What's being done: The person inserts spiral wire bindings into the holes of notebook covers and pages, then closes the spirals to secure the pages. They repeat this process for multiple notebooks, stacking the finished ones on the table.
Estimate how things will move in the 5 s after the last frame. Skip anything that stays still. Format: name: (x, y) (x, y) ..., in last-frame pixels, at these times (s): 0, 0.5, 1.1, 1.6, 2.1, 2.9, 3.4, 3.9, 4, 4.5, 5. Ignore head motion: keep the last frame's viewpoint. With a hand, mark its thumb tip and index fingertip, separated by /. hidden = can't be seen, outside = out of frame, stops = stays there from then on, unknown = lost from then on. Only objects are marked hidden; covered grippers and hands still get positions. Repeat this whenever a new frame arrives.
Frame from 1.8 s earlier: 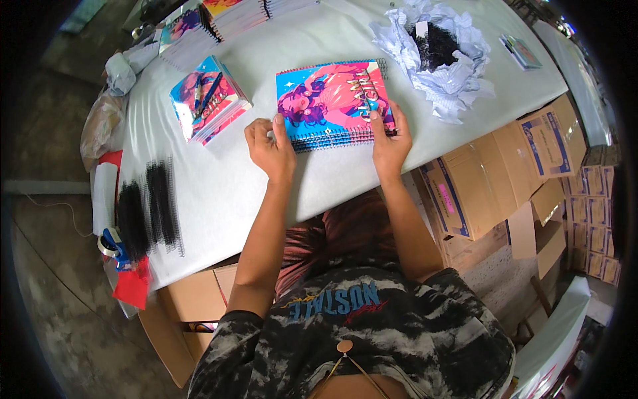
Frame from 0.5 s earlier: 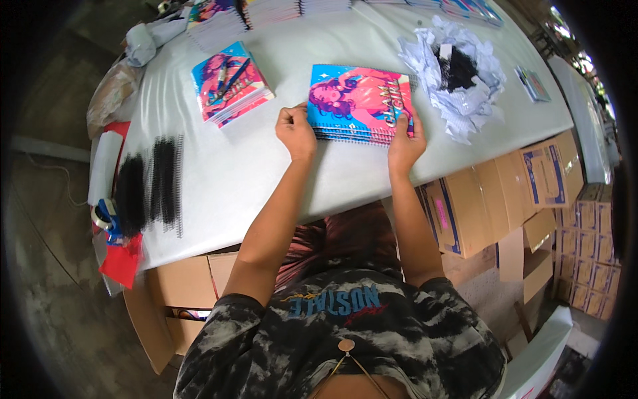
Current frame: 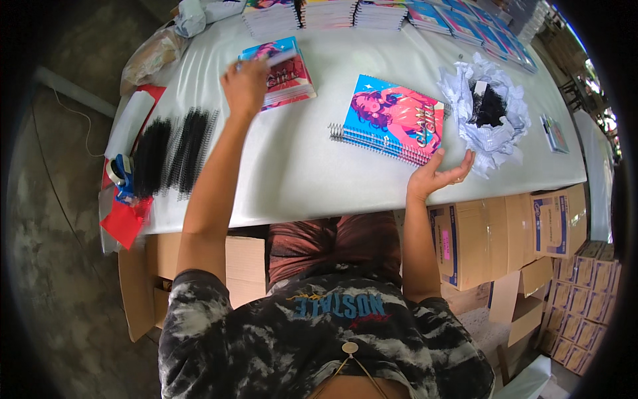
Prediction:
pink and blue Glam Girl notebook: (273, 65) (346, 111) (322, 179) (320, 172) (320, 168) (316, 178) (309, 181) (308, 184) (304, 186) (298, 207) (303, 199)
black spiral wire coil: hidden hidden hidden hidden (250, 150) (237, 158) (245, 159) (247, 158) (232, 141) (225, 181) (242, 172)
black spiral wire coil: hidden hidden hidden hidden (235, 132) (252, 145) stops
left hand: (264, 70)/(264, 63) (279, 170)/(252, 143) (276, 184)/(275, 166) (188, 134)/(184, 137) (248, 149)/(251, 161) (249, 153)/(249, 135) (250, 162)/(249, 147) (262, 158)/(247, 112) (286, 200)/(266, 156) (258, 198)/(193, 159) (303, 244)/(280, 198)
right hand: (443, 149)/(468, 152) (358, 149)/(358, 130) (349, 187)/(345, 174) (354, 175)/(350, 159) (353, 174)/(351, 158) (348, 184)/(342, 170) (348, 188)/(335, 174) (344, 192)/(333, 178) (339, 194)/(329, 180) (322, 221)/(314, 204) (325, 208)/(319, 192)

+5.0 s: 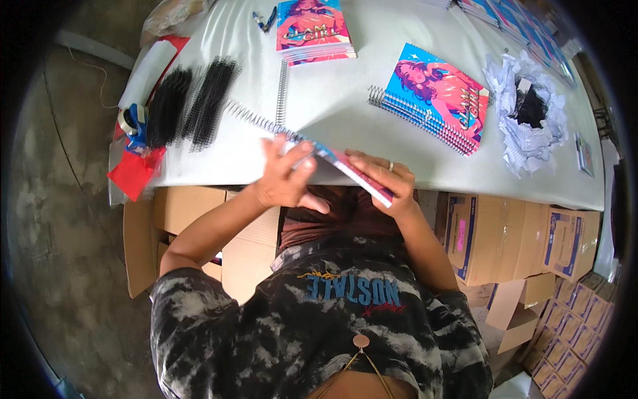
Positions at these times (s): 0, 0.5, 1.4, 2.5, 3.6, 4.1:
pink and blue Glam Girl notebook: (334, 162) (327, 162) (313, 146) (355, 173) (444, 88) (443, 89)
black spiral wire coil: (267, 124) (269, 126) (300, 133) (385, 144) (461, 66) (458, 63)
black spiral wire coil: (281, 98) (281, 98) (281, 98) (281, 98) (281, 98) (324, 100)
left hand: (325, 211)/(308, 157) (316, 169)/(298, 115) (344, 189)/(344, 141) (334, 139)/(338, 127) (400, 63)/(394, 73) (312, 113)/(310, 100)
right hand: (356, 175)/(354, 157) (345, 177)/(340, 156) (333, 174)/(324, 151) (366, 149)/(374, 142) (473, 124)/(477, 124) (469, 122)/(484, 126)

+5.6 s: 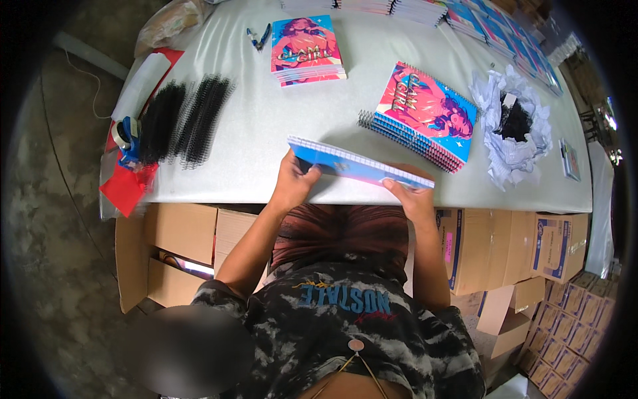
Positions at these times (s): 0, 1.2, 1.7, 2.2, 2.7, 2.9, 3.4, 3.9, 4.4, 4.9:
pink and blue Glam Girl notebook: (360, 168) (367, 155) (367, 150) (368, 148) (365, 153) (363, 154) (351, 163) (334, 184) (334, 182) (323, 188)
black spiral wire coil: hidden hidden (221, 127) (292, 121) (262, 99) (296, 114) (292, 120) (255, 138) (265, 135) (245, 155)
left hand: (320, 167)/(320, 151) (199, 112)/(194, 116) (220, 116)/(221, 107) (292, 117)/(292, 132) (296, 129)/(300, 114) (303, 118)/(308, 100) (321, 141)/(311, 79) (310, 214)/(290, 158) (322, 217)/(302, 159) (331, 223)/(319, 170)
right hand: (386, 180)/(387, 162) (397, 171)/(394, 153) (399, 167)/(399, 148) (398, 165)/(396, 148) (398, 168)/(395, 152) (394, 171)/(393, 155) (387, 180)/(381, 162) (360, 199)/(359, 180) (357, 194)/(354, 176) (345, 198)/(342, 179)

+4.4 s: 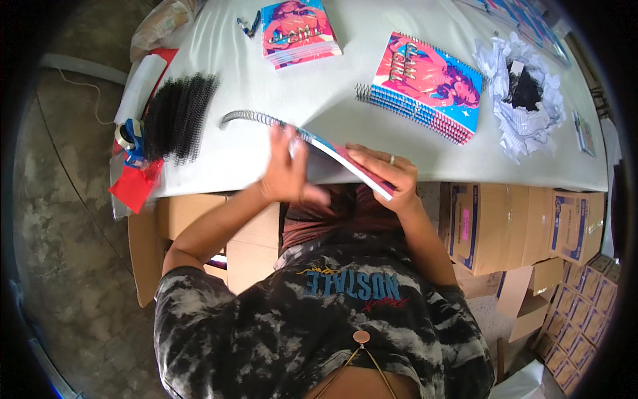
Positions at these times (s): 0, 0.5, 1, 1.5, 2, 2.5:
pink and blue Glam Girl notebook: (337, 160) (327, 167) (327, 148) (313, 139) (308, 129) (302, 128)
black spiral wire coil: (259, 118) (241, 140) (279, 111) (282, 113) (298, 115) (311, 108)
left hand: (326, 196)/(299, 139) (335, 202)/(316, 148) (343, 223)/(355, 178) (358, 169)/(339, 85) (357, 211)/(348, 147) (364, 206)/(353, 141)
right hand: (358, 170)/(352, 152) (346, 175)/(339, 156) (355, 162)/(349, 142) (348, 165)/(336, 139) (342, 164)/(340, 136) (332, 158)/(339, 118)

